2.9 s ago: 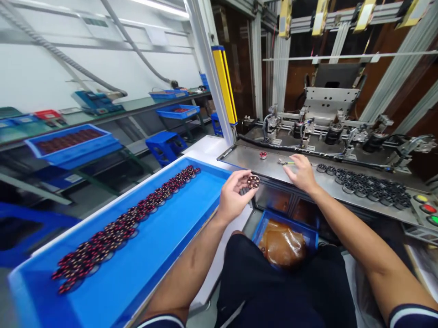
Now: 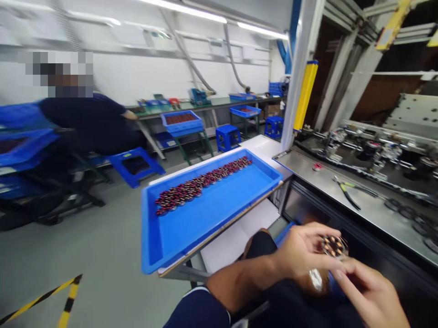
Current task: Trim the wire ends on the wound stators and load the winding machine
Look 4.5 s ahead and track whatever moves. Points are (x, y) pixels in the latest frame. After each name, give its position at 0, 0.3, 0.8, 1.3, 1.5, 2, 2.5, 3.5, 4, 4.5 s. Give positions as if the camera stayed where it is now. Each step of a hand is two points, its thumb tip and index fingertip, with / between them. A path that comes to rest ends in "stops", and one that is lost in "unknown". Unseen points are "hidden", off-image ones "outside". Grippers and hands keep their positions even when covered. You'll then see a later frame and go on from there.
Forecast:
copper-wound stator: (333, 246) (337, 251) (337, 252) (336, 253) (336, 256) (335, 250) (342, 258) (356, 270) (364, 272) (358, 267)
left hand: (345, 277)/(338, 235) (336, 264)/(339, 238) (343, 269)/(345, 241) (335, 266)/(346, 244) (335, 269)/(347, 246) (345, 272)/(343, 240) (349, 281)/(353, 248) (371, 296)/(366, 264) (381, 301)/(373, 264) (372, 304)/(357, 247)
right hand: (329, 271)/(335, 283) (349, 262)/(354, 268) (352, 262)/(353, 267) (353, 264)/(357, 259) (358, 248)/(355, 260) (355, 265)/(355, 276) (365, 275)/(366, 287) (365, 296)/(376, 272) (375, 294)/(378, 291) (384, 282)/(374, 283)

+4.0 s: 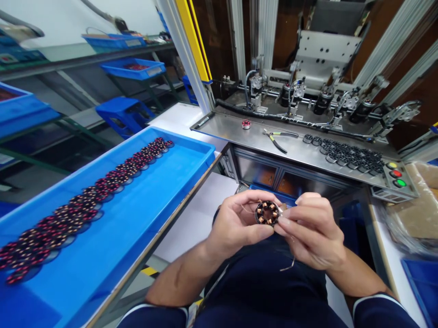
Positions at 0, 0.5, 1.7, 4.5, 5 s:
copper-wound stator: (267, 214) (266, 211) (263, 204) (246, 215) (247, 204)
left hand: (276, 234)/(276, 202) (279, 234)/(263, 193) (260, 219)/(261, 201) (218, 210)/(241, 199) (234, 235)/(247, 196)
right hand: (279, 225)/(274, 226) (284, 213)/(277, 218) (279, 209)/(274, 217) unknown

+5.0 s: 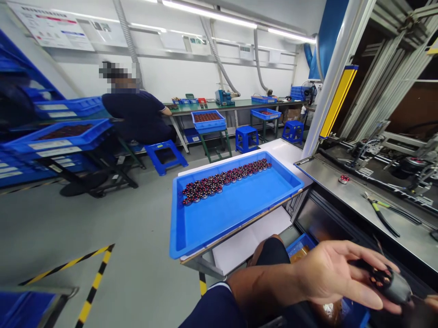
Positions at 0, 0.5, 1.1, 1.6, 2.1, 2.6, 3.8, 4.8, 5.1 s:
copper-wound stator: (391, 284) (388, 292) (394, 281) (394, 275) (402, 290) (407, 300) (389, 299) (341, 270) (328, 235)
left hand: (379, 311)/(379, 271) (380, 280)/(397, 320) (395, 308)/(383, 265) (392, 298)/(387, 269) (397, 312)/(391, 283) outside/(394, 271) (384, 316)/(418, 305) (344, 289)/(352, 265) (331, 249)/(331, 228)

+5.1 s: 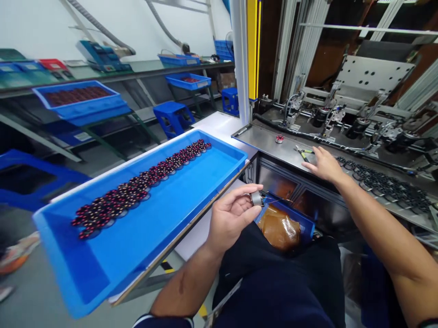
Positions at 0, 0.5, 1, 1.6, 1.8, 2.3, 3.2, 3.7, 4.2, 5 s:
copper-wound stator: (256, 198) (263, 198) (264, 197) (270, 204) (270, 204) (270, 208) (270, 211) (272, 215) (273, 211) (276, 211)
green and black wire cutters: (307, 155) (308, 156) (317, 194) (292, 238) (291, 238) (292, 242) (291, 238) (290, 236) (306, 230) (307, 248)
left hand: (261, 209)/(257, 190) (266, 209)/(262, 190) (268, 208)/(263, 189) (274, 215)/(272, 197) (274, 215)/(272, 197) (268, 210)/(271, 202) (269, 216)/(273, 208) (271, 221)/(275, 212) (272, 223)/(271, 202) (272, 222)/(278, 204)
right hand: (304, 162)/(313, 148) (304, 163)/(309, 155) (324, 204)/(310, 190) (290, 257)/(283, 220) (291, 255)/(283, 221) (294, 265)/(283, 225) (293, 255)/(284, 218) (292, 254)/(284, 220) (306, 251)/(301, 217) (319, 283)/(308, 232)

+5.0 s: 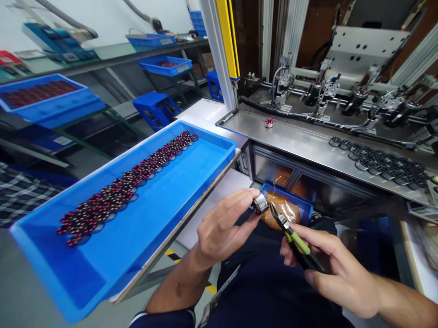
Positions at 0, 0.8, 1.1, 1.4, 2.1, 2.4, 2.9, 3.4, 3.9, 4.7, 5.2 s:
copper-wound stator: (259, 204) (260, 204) (255, 204) (243, 210) (239, 211) (163, 193) hidden hidden hidden hidden hidden
red-wound stator: (269, 123) (269, 123) (269, 123) (269, 123) (269, 123) (269, 123) (269, 123) (269, 123) (269, 123) (275, 175) (296, 207)
green and black wire cutters: (296, 240) (293, 235) (302, 206) (303, 138) (300, 137) (300, 137) (302, 137) (296, 139) (296, 140) (302, 139) (302, 139)
left hand: (259, 215)/(256, 198) (260, 218)/(247, 200) (258, 221)/(236, 185) (232, 219)/(241, 178) (225, 230)/(233, 183) (174, 198)/(162, 177) (167, 193)/(162, 186) (172, 179)/(169, 172) (263, 121)/(262, 116) (279, 186)/(276, 162) (299, 224)/(288, 175)
right hand: (309, 273)/(294, 225) (303, 264)/(279, 221) (306, 223)/(295, 191) (303, 150)/(301, 134) (297, 144)/(301, 136) (296, 144)/(301, 136) (297, 143)/(303, 137) (294, 143)/(298, 139) (293, 145)/(296, 140) (300, 156)/(293, 154) (340, 234)/(340, 235)

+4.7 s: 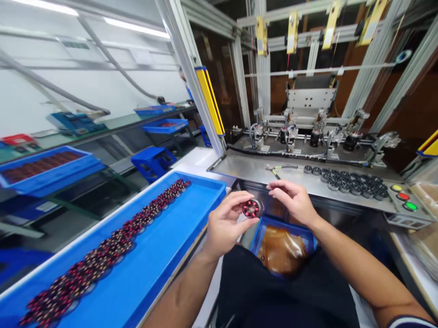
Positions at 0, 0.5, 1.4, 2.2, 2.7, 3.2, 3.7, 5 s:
red-wound stator: (250, 209) (266, 232) (273, 231) (273, 224) (275, 235) (274, 238) (270, 234) (268, 237)
left hand: (257, 217)/(251, 197) (270, 247)/(252, 207) (272, 246)/(265, 208) (280, 242)/(276, 212) (279, 246)/(276, 222) (281, 249)/(278, 224) (279, 243)/(272, 222) (276, 248)/(271, 225)
right hand: (270, 188)/(268, 187) (298, 248)/(305, 250) (285, 229)/(288, 242) (281, 242)/(289, 259) (284, 238)/(289, 246) (283, 236)/(287, 243) (285, 227)/(286, 241) (280, 237)/(283, 243)

